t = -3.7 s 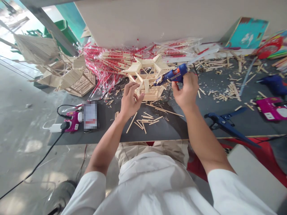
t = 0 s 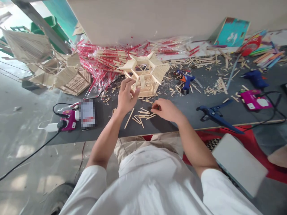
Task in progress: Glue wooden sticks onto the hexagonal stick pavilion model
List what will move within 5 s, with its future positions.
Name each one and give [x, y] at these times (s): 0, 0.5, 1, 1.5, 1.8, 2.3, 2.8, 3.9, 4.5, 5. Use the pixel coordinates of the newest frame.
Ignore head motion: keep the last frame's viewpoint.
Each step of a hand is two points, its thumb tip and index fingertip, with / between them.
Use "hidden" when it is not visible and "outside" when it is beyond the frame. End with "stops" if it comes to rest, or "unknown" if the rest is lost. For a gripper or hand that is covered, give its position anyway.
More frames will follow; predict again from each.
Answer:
short wooden stick: hidden hidden [147, 103] [144, 90] [144, 88] [144, 84] [145, 82] stops
right hand: [153, 109]/[154, 109] [148, 112]/[150, 112] [149, 109]/[148, 107] [144, 95]/[147, 97] [144, 93]/[147, 95] [142, 87]/[146, 92] [146, 83]/[149, 92] [144, 82]/[148, 90] [144, 82]/[146, 90] [152, 81]/[149, 92]

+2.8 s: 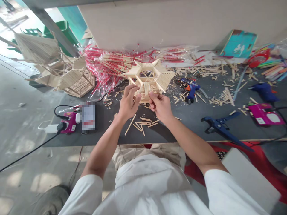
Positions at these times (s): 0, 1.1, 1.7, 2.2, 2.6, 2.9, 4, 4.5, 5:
right hand: [150, 91]/[152, 100] [148, 89]/[151, 98] [147, 89]/[149, 97] [155, 89]/[152, 99] [148, 97]/[149, 86] [148, 96]/[149, 85] unknown

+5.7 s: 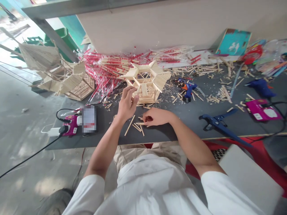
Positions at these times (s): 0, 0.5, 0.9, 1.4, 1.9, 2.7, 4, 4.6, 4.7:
blue hot glue gun with orange trigger: [189, 88] [189, 88] [189, 88] [189, 88] [190, 87] hidden [177, 78] [172, 78] [173, 78]
short wooden stick: [143, 119] [142, 108] [147, 101] [146, 101] [146, 103] [141, 101] [139, 104] [136, 104] [136, 104]
left hand: [137, 97]/[138, 90] [137, 97]/[136, 88] [146, 107]/[140, 92] [148, 109]/[145, 96] [148, 109]/[145, 97] [146, 105]/[138, 92] [145, 104]/[137, 91] [143, 101]/[134, 88] [142, 101]/[134, 88]
right hand: [146, 124]/[146, 124] [144, 111]/[145, 111] [147, 104]/[149, 107] [148, 108]/[149, 107] [185, 87]/[189, 83] unknown

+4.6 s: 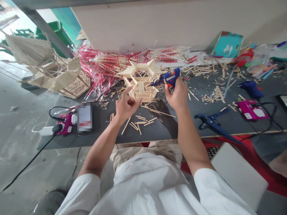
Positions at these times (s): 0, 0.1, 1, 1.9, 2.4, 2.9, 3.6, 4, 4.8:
blue hot glue gun with orange trigger: [169, 78] [170, 77] [166, 76] [165, 76] [169, 72] [167, 72] [166, 74] [168, 73] [181, 83]
left hand: [140, 100]/[131, 87] [140, 99]/[131, 86] [140, 99]/[132, 86] [140, 99]/[132, 87] [140, 99]/[132, 86] [140, 100]/[133, 86] [140, 100]/[133, 86] [140, 100]/[133, 86] [142, 103]/[137, 90]
right hand: [166, 86]/[169, 82] [167, 86]/[169, 82] [166, 84]/[168, 77] [167, 85]/[167, 77] [169, 83]/[171, 74] [167, 82]/[170, 73] [168, 84]/[170, 75] [168, 82]/[172, 72] unknown

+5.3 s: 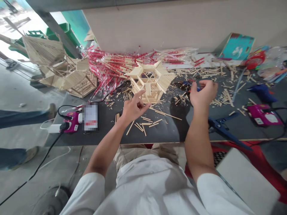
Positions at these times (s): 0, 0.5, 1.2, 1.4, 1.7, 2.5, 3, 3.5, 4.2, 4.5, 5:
short wooden stick: [142, 104] [142, 104] [146, 100] [147, 99] [148, 99] [149, 100] [148, 100] [147, 100] [150, 97] [150, 96] [152, 90]
left hand: [149, 104]/[145, 91] [150, 105]/[144, 92] [149, 104]/[141, 93] [148, 103]/[143, 93] [143, 100]/[144, 97] [141, 100]/[144, 102] [141, 101]/[143, 102] [144, 100]/[143, 97] [145, 101]/[146, 99] [145, 100]/[146, 96] [145, 101]/[146, 93]
right hand: [191, 85]/[197, 85] [172, 91]/[171, 95] [148, 106]/[145, 103] [149, 103]/[146, 104] [150, 101]/[149, 102] [155, 97]/[153, 103] [153, 99]/[151, 104] [149, 103]/[147, 102] [154, 95]/[154, 96] [153, 95]/[154, 97] [152, 93]/[152, 98]

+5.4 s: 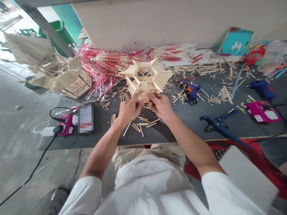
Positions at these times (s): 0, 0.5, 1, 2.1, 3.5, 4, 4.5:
right hand: [147, 92]/[149, 97] [147, 91]/[149, 96] [147, 90]/[150, 96] [147, 89]/[147, 96] [145, 97]/[146, 102] [150, 84]/[153, 81] [141, 82]/[148, 78]

